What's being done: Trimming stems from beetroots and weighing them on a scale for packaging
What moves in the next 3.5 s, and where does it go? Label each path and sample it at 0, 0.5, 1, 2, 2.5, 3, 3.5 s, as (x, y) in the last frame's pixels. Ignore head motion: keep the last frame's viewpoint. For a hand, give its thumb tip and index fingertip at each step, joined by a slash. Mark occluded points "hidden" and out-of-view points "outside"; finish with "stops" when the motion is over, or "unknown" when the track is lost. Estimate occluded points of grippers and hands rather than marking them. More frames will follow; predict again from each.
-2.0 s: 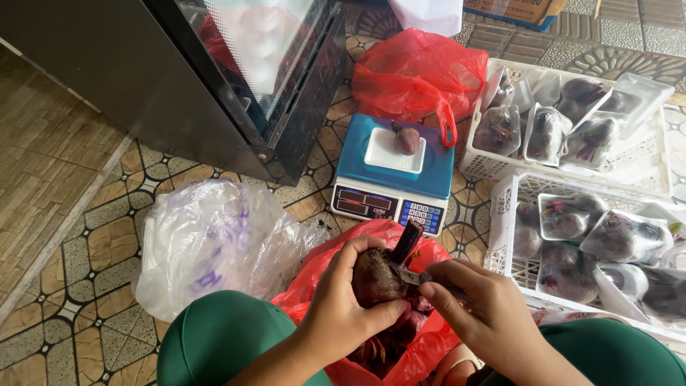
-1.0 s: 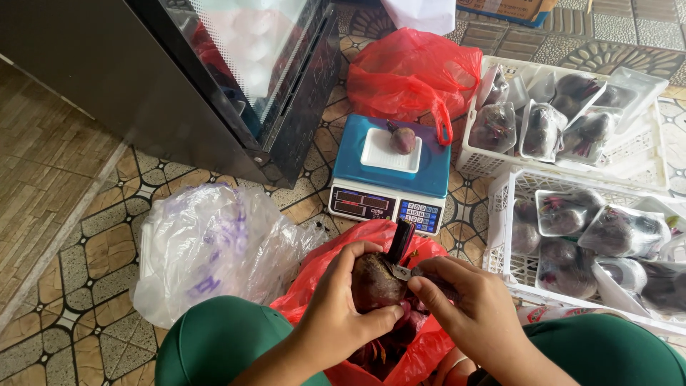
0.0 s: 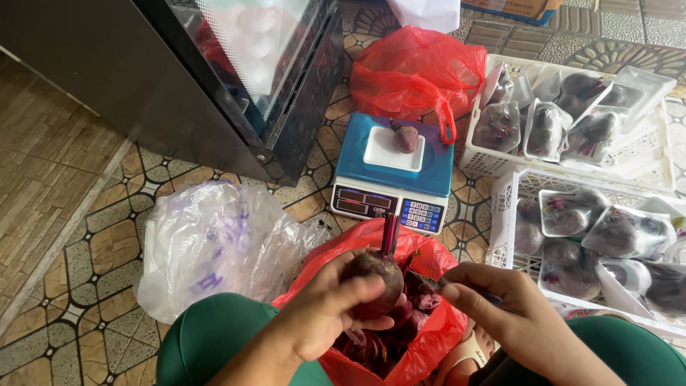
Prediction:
small beetroot with a long stem: (375, 283) (371, 268) (379, 275) (380, 281) (369, 269) (363, 265) (361, 260)
small knife: (445, 287) (447, 283) (440, 280) (427, 280) (458, 261) (450, 268) (449, 277)
left hand: (379, 283)/(387, 264) (362, 252)/(374, 249) (409, 301)/(378, 244) (403, 310)/(383, 253) (392, 286)/(364, 236) (388, 283)/(357, 233) (379, 279)/(356, 231)
right hand: (445, 288)/(439, 304) (442, 285)/(436, 296) (431, 286)/(432, 279) (421, 285)/(421, 277) (455, 263)/(449, 266) (444, 273)/(442, 271) (446, 289)/(444, 272)

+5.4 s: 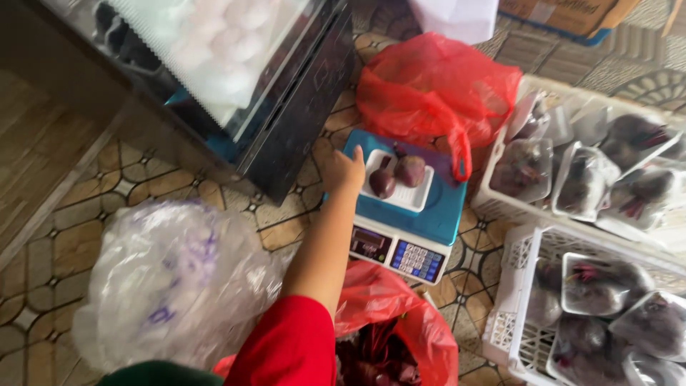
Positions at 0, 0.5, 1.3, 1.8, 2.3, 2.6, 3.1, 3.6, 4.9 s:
large rough beetroot with several stems: (411, 170) (411, 170) (413, 163) (395, 191) outside (302, 368) outside outside outside
left hand: (357, 146)/(344, 160) (345, 128)/(332, 139) (432, 171)/(394, 156) (399, 214)/(407, 194) outside/(342, 349) outside/(298, 324) outside/(306, 326) outside/(283, 360) outside

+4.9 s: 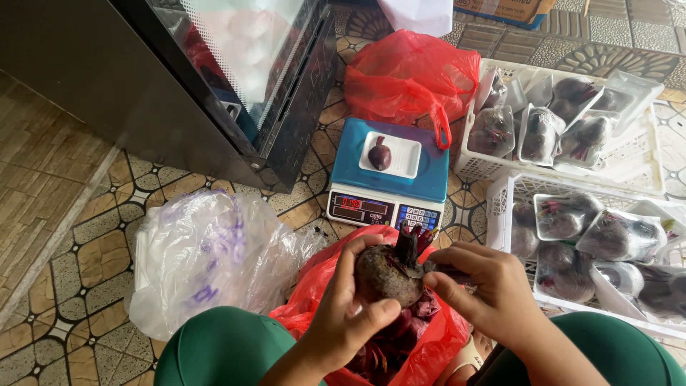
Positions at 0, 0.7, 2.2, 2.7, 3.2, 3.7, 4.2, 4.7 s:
large rough beetroot with several stems: (389, 277) (392, 288) (391, 281) (392, 284) (369, 276) (384, 279) (382, 282) (377, 278)
small knife: (442, 271) (442, 275) (446, 277) (445, 278) (440, 321) (448, 291) (446, 290) (445, 284)
left hand: (392, 306)/(384, 244) (409, 326)/(396, 258) (399, 306)/(389, 246) (402, 313)/(391, 253) (372, 285)/(370, 246) (402, 308)/(383, 244) (388, 308)/(385, 252) (395, 307)/(374, 240)
right hand: (428, 279)/(428, 270) (433, 285)/(429, 272) (434, 281)/(432, 279) (428, 283)/(433, 270) (443, 315)/(459, 343) (441, 300)/(436, 293) (432, 300)/(428, 292) (438, 299)/(442, 284)

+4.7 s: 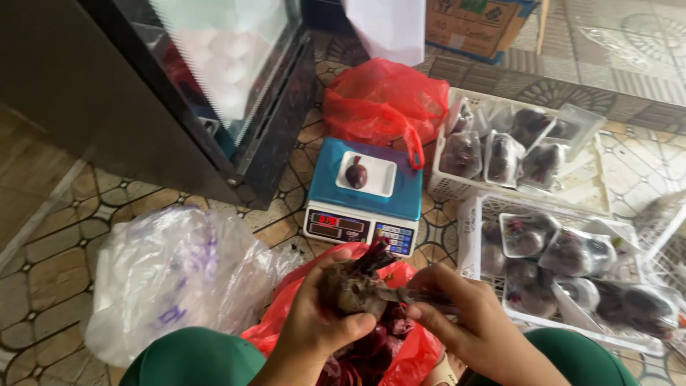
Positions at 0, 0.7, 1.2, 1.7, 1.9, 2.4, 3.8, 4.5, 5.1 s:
large rough beetroot with several stems: (352, 292) (356, 298) (359, 303) (353, 299) (354, 299) (364, 302) (358, 297) (355, 295) (359, 299)
left hand: (368, 320)/(349, 254) (368, 333)/(360, 264) (376, 342)/(361, 269) (377, 325)/(342, 261) (387, 326)/(342, 261) (381, 341)/(365, 270) (379, 328)/(358, 262) (391, 324)/(349, 259) (393, 327)/(361, 268)
right hand: (409, 311)/(414, 298) (406, 307)/(408, 298) (401, 313)/(412, 301) (397, 312)/(406, 298) (399, 308)/(405, 297) (410, 310)/(413, 296) (395, 301)/(404, 296) (393, 307)/(406, 293) (396, 300)/(415, 295)

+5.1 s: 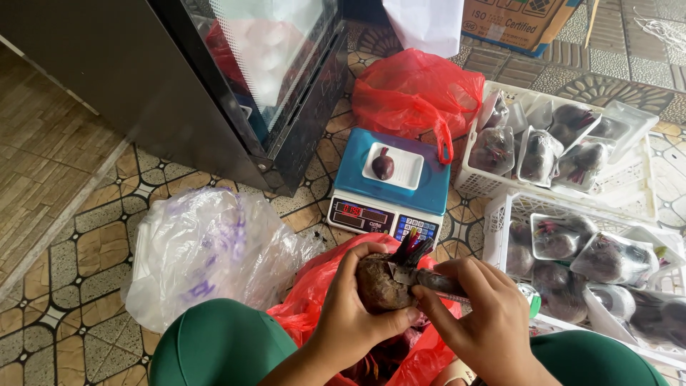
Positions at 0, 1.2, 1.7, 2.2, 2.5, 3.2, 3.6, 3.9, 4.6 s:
small knife: (431, 281) (463, 293) (450, 291) (452, 291) (451, 291) (444, 282) (443, 283) (443, 285) (436, 284)
left hand: (417, 313)/(388, 254) (407, 321)/(389, 251) (414, 326)/(392, 253) (409, 333)/(394, 258) (409, 334)/(399, 263) (412, 314)/(387, 251) (405, 316)/(384, 257) (400, 322)/(388, 264) (402, 310)/(378, 252)
right hand: (421, 288)/(441, 284) (455, 304)/(458, 291) (440, 305)/(447, 292) (434, 304)/(442, 293) (431, 304)/(438, 293) (431, 295)/(438, 282) (425, 293)/(433, 285) (426, 296)/(434, 287) (420, 292)/(437, 281)

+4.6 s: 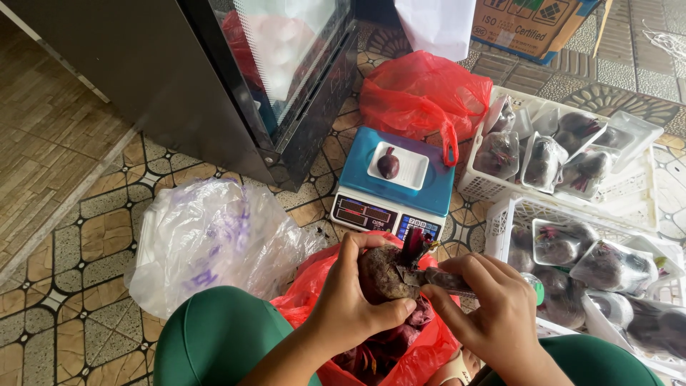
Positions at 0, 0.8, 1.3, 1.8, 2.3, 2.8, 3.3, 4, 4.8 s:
large rough beetroot with several stems: (389, 276) (395, 280) (394, 288) (391, 285) (389, 289) (385, 279) (387, 293) (398, 294) (384, 273)
small knife: (442, 280) (448, 284) (440, 283) (452, 278) (445, 291) (439, 282) (434, 289) (439, 294) (432, 280)
left hand: (408, 304)/(386, 246) (414, 308)/(391, 252) (403, 303)/(390, 266) (384, 285)/(391, 256) (375, 284)/(394, 263) (390, 296)/(382, 252) (366, 280)/(399, 257) (384, 297)/(401, 265) (392, 290)/(380, 250)
right hand: (425, 287)/(443, 278) (431, 289)/(441, 287) (441, 280)/(440, 296) (459, 268)/(455, 296) (450, 276)/(450, 308) (444, 275)/(440, 303) (442, 289)/(441, 305) (445, 285)/(455, 324) (438, 284)/(445, 297)

